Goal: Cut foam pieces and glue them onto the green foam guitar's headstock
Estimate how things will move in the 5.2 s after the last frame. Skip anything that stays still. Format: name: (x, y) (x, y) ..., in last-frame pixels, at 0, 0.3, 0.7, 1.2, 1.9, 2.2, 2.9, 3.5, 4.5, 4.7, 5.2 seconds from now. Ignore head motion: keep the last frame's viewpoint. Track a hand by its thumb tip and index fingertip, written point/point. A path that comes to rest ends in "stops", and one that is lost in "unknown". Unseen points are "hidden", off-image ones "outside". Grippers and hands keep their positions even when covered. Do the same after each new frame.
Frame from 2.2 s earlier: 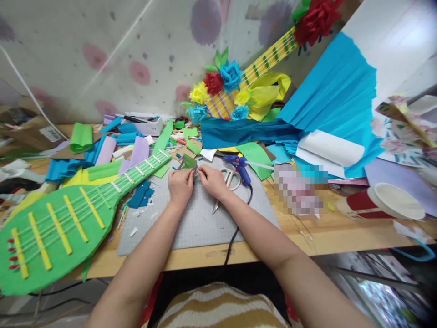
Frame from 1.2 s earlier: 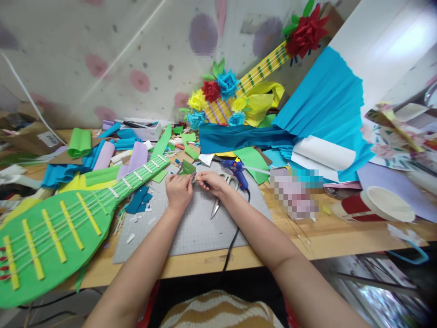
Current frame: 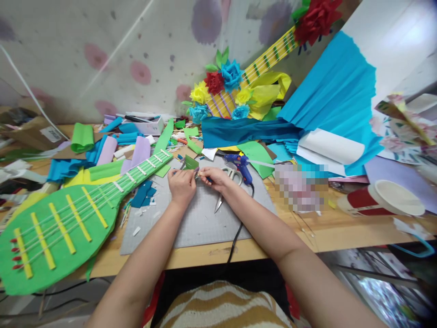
left hand: (194, 173)/(196, 176) (194, 173)/(196, 174) (193, 172)/(195, 173) (193, 171)/(195, 174) (192, 171)/(193, 172) (191, 172)/(193, 173) (193, 171)/(193, 171) (193, 173)/(194, 171) (192, 172)/(194, 171) (188, 174)/(191, 170) (168, 172)/(174, 168)

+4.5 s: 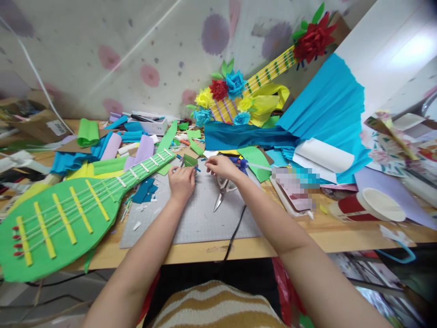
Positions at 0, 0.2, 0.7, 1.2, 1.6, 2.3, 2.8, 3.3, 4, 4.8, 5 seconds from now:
white-handled scissors: (223, 192) (223, 192) (223, 192) (223, 192) (223, 192) (228, 194) (228, 190) (221, 160) (222, 169) (208, 160) (209, 161)
green foam and cardboard headstock piece: (189, 163) (187, 163) (187, 169) (187, 169) (187, 167) (191, 173) (186, 169) (187, 179) (190, 165) (194, 170) (194, 170)
left hand: (194, 172)/(196, 170) (190, 173)/(193, 169) (171, 170)/(176, 166) (177, 167)/(180, 166) (193, 173)/(190, 169) (189, 171)/(199, 169) (189, 161)/(187, 157) (186, 169)/(186, 167) (188, 165)/(199, 162) (196, 177)/(196, 169) (195, 177)/(194, 171)
right hand: (206, 165)/(204, 168) (209, 160)/(205, 159) (206, 164)/(203, 162) (209, 170)/(206, 169) (208, 171)/(204, 168) (224, 184)/(223, 184) (230, 185)/(223, 180) (208, 169)/(213, 163) (219, 174)/(224, 166) (207, 171)/(205, 167) (208, 172)/(208, 166)

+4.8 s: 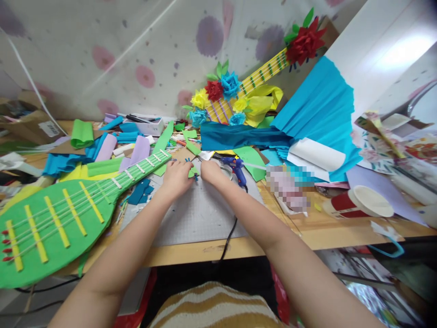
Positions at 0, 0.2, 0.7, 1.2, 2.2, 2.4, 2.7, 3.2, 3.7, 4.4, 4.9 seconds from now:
white-handled scissors: (203, 160) (204, 161) (211, 164) (211, 164) (211, 164) (211, 164) (211, 164) (212, 169) (214, 179) stops
green foam and cardboard headstock piece: (190, 170) (190, 170) (185, 164) (189, 165) (182, 162) stops
small blue foam piece: hidden hidden hidden hidden (202, 175) (203, 171) (202, 171) (199, 173) (189, 169) stops
left hand: (192, 177)/(193, 170) (191, 177)/(191, 172) (191, 174)/(189, 169) (193, 172)/(194, 171) (186, 163)/(189, 157) (201, 172)/(202, 168) (200, 171)/(202, 169) (199, 173)/(198, 172) (191, 170)/(187, 168) stops
right hand: (203, 172)/(202, 168) (205, 173)/(204, 167) (198, 178)/(197, 179) (198, 177)/(196, 178) (203, 176)/(203, 174) (202, 173)/(201, 173) (207, 173)/(207, 171) (218, 180)/(218, 172) (207, 186)/(215, 181) (207, 188)/(215, 184) (209, 187)/(217, 185)

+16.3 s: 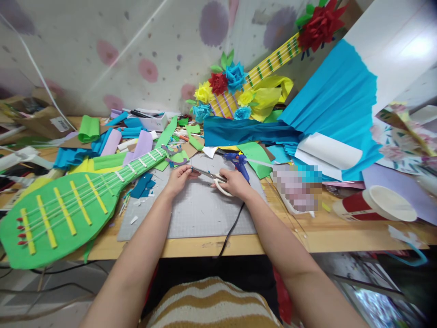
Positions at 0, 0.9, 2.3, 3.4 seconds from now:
white-handled scissors: (210, 176) (211, 177) (211, 157) (203, 152)
right hand: (214, 184)/(222, 182) (214, 184)/(221, 182) (211, 168)/(217, 167) (206, 158)/(203, 155)

